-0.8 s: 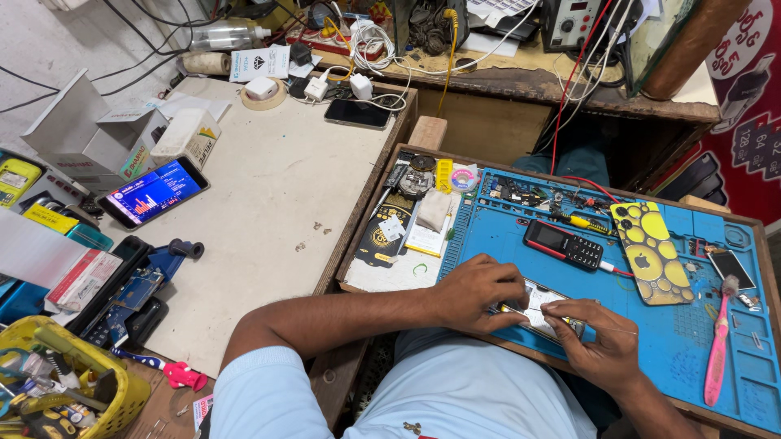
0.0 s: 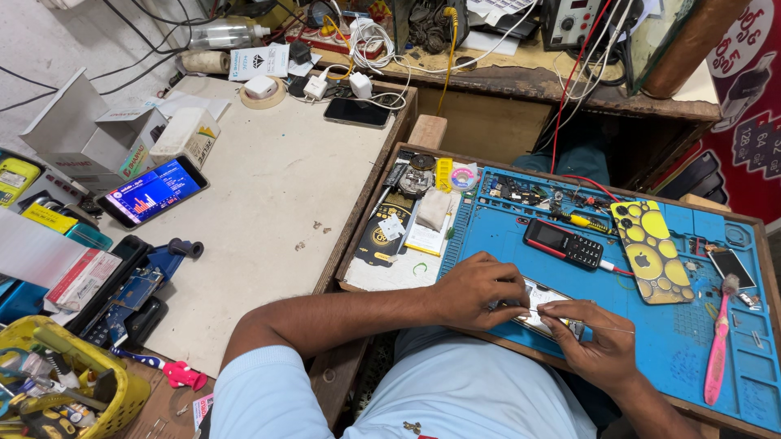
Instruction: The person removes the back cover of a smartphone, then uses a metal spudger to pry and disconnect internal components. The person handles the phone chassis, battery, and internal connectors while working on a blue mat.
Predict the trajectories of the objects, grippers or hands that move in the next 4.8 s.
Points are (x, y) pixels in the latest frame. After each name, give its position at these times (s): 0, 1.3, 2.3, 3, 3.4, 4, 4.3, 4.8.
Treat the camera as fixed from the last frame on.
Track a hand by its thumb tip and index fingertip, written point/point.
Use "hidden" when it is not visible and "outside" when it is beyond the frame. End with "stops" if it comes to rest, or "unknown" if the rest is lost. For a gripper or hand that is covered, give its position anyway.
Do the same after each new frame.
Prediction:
thin metal spudger: (586, 322) (586, 322) (587, 341) (592, 341) (607, 335) (617, 336) (646, 330) (680, 320)
left hand: (522, 320)/(522, 308) (522, 320)/(521, 307) (516, 318)/(522, 311) (517, 319)/(520, 310) (513, 302)/(513, 295) (494, 281)/(480, 270) (485, 310)/(501, 271) (486, 320)/(502, 281)
right hand: (545, 322)/(550, 309) (551, 321)/(552, 310) (543, 329)/(545, 318) (550, 329)/(549, 320) (565, 323)/(564, 313) (575, 314)/(576, 305) (614, 303)/(618, 294) (648, 295)/(650, 287)

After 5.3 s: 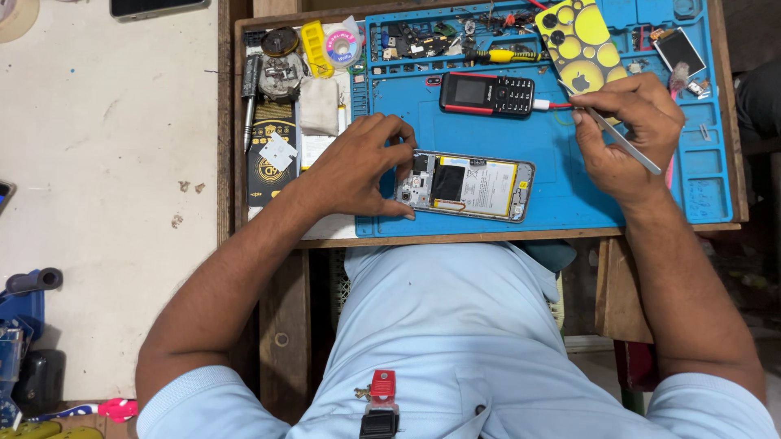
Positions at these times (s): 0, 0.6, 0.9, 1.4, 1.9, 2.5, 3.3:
opened smartphone with exposed battery: (465, 185) (462, 183) (462, 183) (444, 187) stops
thin metal spudger: (614, 133) (681, 102) (536, 129) (504, 137) (504, 134) (495, 149) (493, 145)
left hand: (406, 218)/(394, 180) (407, 217)/(390, 180) (403, 220)/(389, 177) (212, 105)/(191, 78) (203, 125)/(214, 118) (212, 101)/(205, 83) (38, 276)/outside
right hand: (576, 113)/(579, 104) (619, 95)/(613, 91) (547, 147)/(553, 131) (525, 149)/(531, 133) (496, 139)/(502, 125) (516, 164)/(515, 142) (508, 166)/(507, 144)

